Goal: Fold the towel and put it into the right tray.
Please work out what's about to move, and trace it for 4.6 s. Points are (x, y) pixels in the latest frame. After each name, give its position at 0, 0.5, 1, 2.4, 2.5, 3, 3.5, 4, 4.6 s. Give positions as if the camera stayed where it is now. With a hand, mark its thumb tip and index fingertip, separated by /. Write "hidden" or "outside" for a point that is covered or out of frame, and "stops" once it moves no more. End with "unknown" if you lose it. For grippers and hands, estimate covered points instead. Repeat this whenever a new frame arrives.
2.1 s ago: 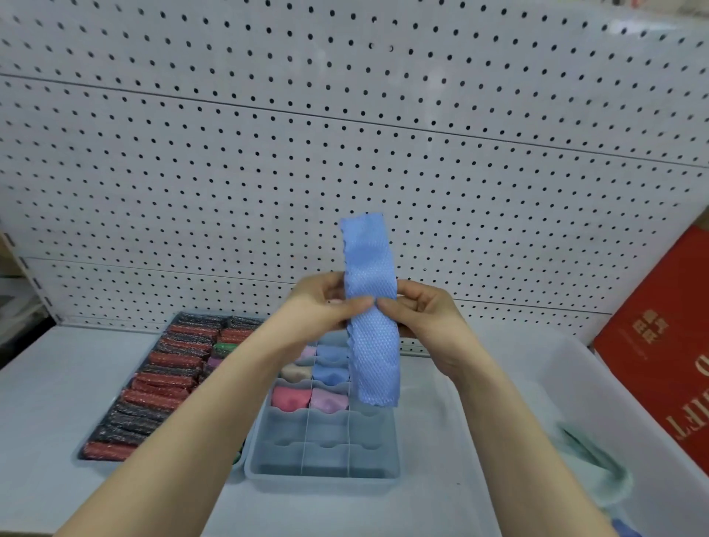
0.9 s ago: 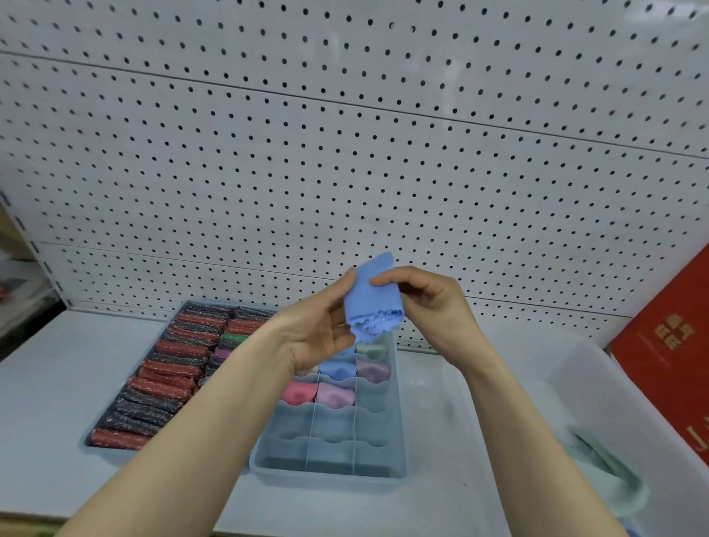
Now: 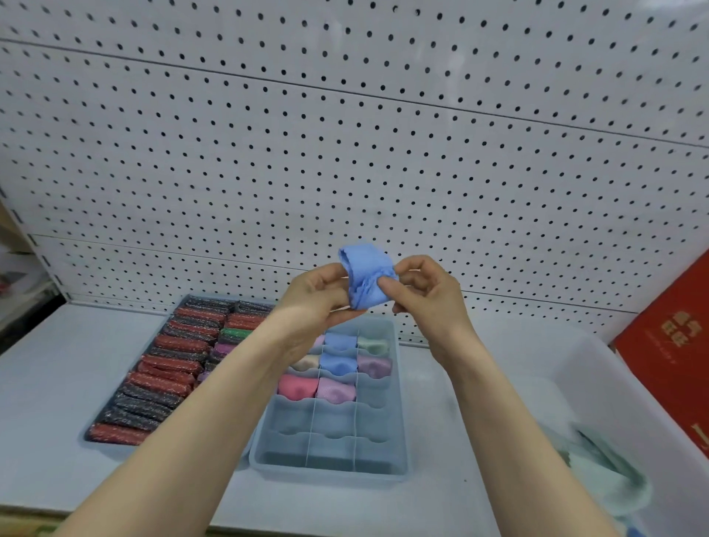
blue textured towel: (367, 276) (369, 295) (353, 342) (377, 396) stops
lilac towel: hidden (521, 442) (521, 442) (521, 442) (530, 435) outside (522, 369) (332, 343) (355, 282)
left hand: (353, 300)/(369, 279) (353, 300)/(356, 284) (340, 343)/(343, 320) (378, 371)/(391, 363) (408, 370)/(421, 358) (511, 325)/(495, 328) (443, 267)/(448, 264) (369, 275)/(384, 261) (276, 238)/(278, 234)
right hand: (382, 280)/(391, 275) (378, 302)/(369, 290) (369, 333)/(360, 323) (507, 384)/(507, 380) (519, 422)/(534, 430) (528, 341)/(526, 347) (470, 289)/(463, 285) (381, 302)/(393, 298) (443, 239)/(434, 238)

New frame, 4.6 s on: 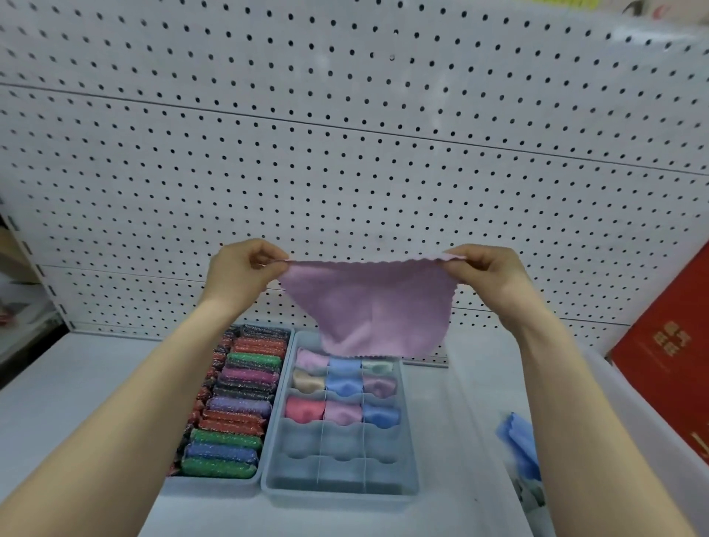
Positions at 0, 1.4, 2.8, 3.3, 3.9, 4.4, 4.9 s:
lilac towel: (374, 304) (372, 337) (356, 319) (364, 340) (361, 308) (365, 325) (360, 358)
left hand: (285, 264)/(287, 260) (342, 297)/(347, 266) (350, 245)/(359, 227) (350, 315)/(352, 300) (315, 287)/(351, 270) (350, 306)/(355, 293) (342, 322)/(350, 314)
right hand: (444, 261)/(435, 260) (392, 278)/(397, 278) (371, 323)/(360, 312) (378, 311)/(368, 295) (372, 311)/(367, 302) (370, 308)/(373, 312) (378, 328)/(367, 324)

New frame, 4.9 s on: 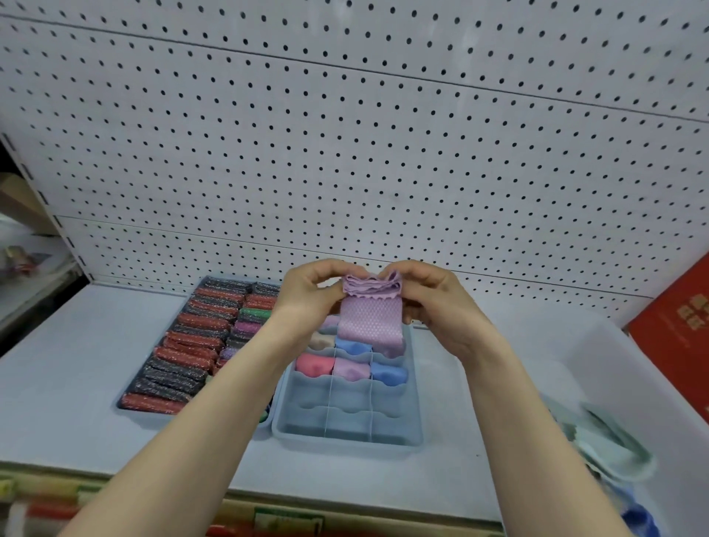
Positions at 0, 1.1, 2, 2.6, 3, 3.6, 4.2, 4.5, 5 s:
lilac towel: (371, 313) (311, 382) (307, 393) stops
pale green towel: (612, 445) (612, 445) (612, 445) (612, 445) (567, 429) (565, 375) (425, 298) (395, 275) (381, 305)
left hand: (353, 279)/(363, 271) (300, 379)/(308, 351) (278, 402)/(282, 380) (273, 401)/(281, 385) (406, 394)/(417, 386) (584, 374)/(577, 357) (379, 267)/(374, 266) (323, 248)/(325, 245) (373, 303)/(374, 286)
right hand: (390, 287)/(379, 281) (323, 385)/(313, 375) (312, 397)/(308, 388) (321, 390)/(314, 383) (573, 452)/(564, 428) (611, 331)/(597, 337) (552, 243)/(555, 249) (501, 248)/(502, 254) (406, 263)/(413, 271)

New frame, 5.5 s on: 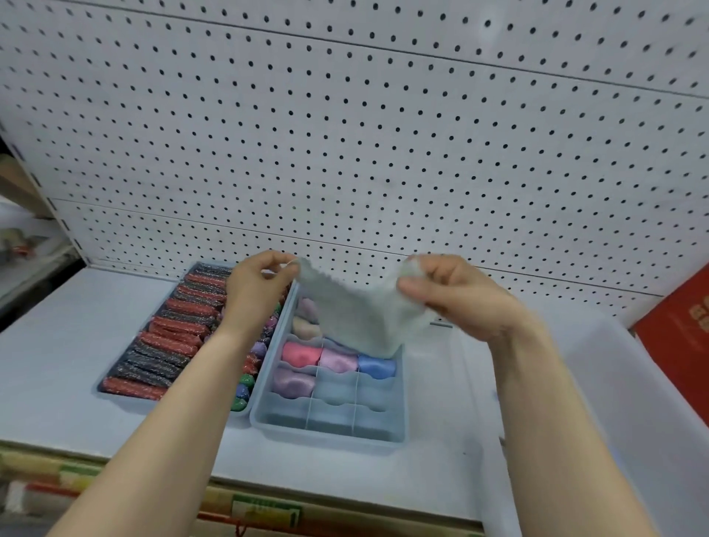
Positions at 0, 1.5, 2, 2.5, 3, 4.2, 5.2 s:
pale green towel: (360, 310) (365, 350) (358, 327) (361, 297) (363, 322) (357, 310) (310, 371)
left hand: (296, 265)/(302, 262) (343, 258)/(336, 264) (369, 275)/(370, 258) (345, 228)/(352, 226) (338, 319)/(348, 308) (322, 290)/(322, 315) (302, 358)/(305, 345)
right hand: (396, 282)/(392, 290) (393, 269)/(405, 274) (392, 249)/(371, 265) (363, 299)/(357, 294) (376, 315)/(360, 306) (370, 299)/(365, 302) (338, 355)/(318, 327)

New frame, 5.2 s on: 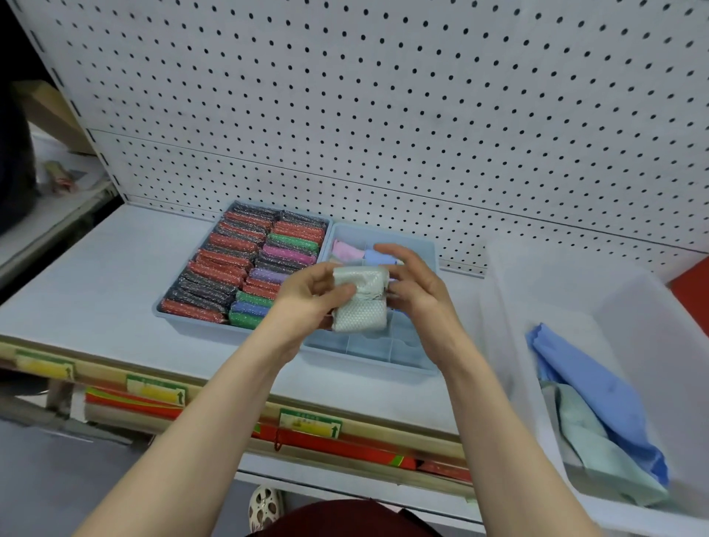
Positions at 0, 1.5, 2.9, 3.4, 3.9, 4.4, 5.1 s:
pale green towel: (361, 298) (366, 322) (371, 327) stops
blue smooth towel: (596, 387) (596, 387) (583, 279) (406, 227) (455, 256) (423, 243) (401, 240)
left hand: (353, 287)/(356, 274) (332, 332)/(340, 314) (535, 213)/(516, 219) (445, 174)/(447, 169) (375, 233)/(375, 214) (375, 215)/(355, 226) (349, 185)/(347, 186)
right hand: (388, 285)/(370, 257) (374, 325)/(370, 312) (617, 208)/(628, 209) (453, 226)/(455, 187) (450, 171)/(453, 179) (483, 176)/(490, 181) (442, 187)/(454, 197)

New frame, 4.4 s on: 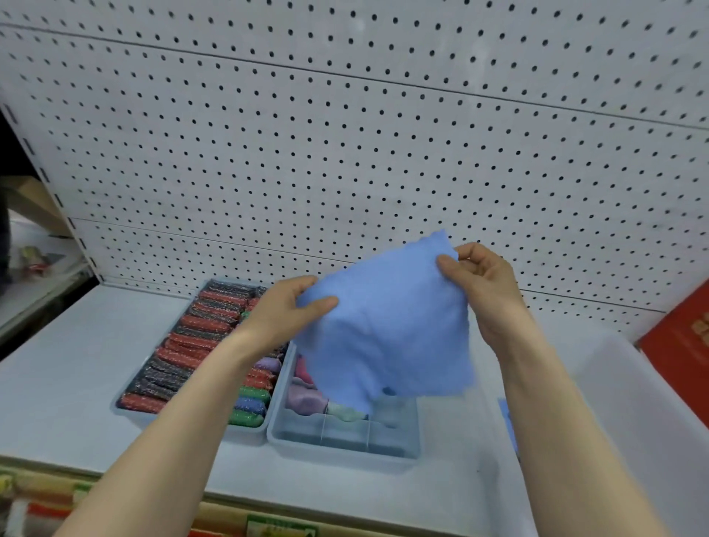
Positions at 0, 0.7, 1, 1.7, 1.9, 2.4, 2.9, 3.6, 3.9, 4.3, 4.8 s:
blue smooth towel: (390, 323) (370, 319) (369, 310) (388, 341) (382, 331) (390, 340) (377, 322) (382, 310) (383, 349) (387, 330) (356, 307)
left hand: (340, 302)/(324, 308) (317, 269)/(315, 270) (364, 263)/(378, 261) (363, 281)/(361, 281) (370, 283)/(371, 276) (352, 259)/(360, 264) (397, 274)/(404, 255) (366, 263)/(373, 270) (367, 318)/(370, 306) (353, 289)/(368, 283) (356, 299)/(351, 293)
right hand: (440, 260)/(446, 265) (404, 270)/(416, 278) (376, 265)/(379, 271) (417, 281)/(418, 270) (420, 292)/(418, 286) (436, 273)/(439, 277) (406, 247)/(396, 262) (384, 304)/(378, 303) (395, 313)/(382, 306) (417, 305)/(389, 301) (376, 343)/(364, 300)

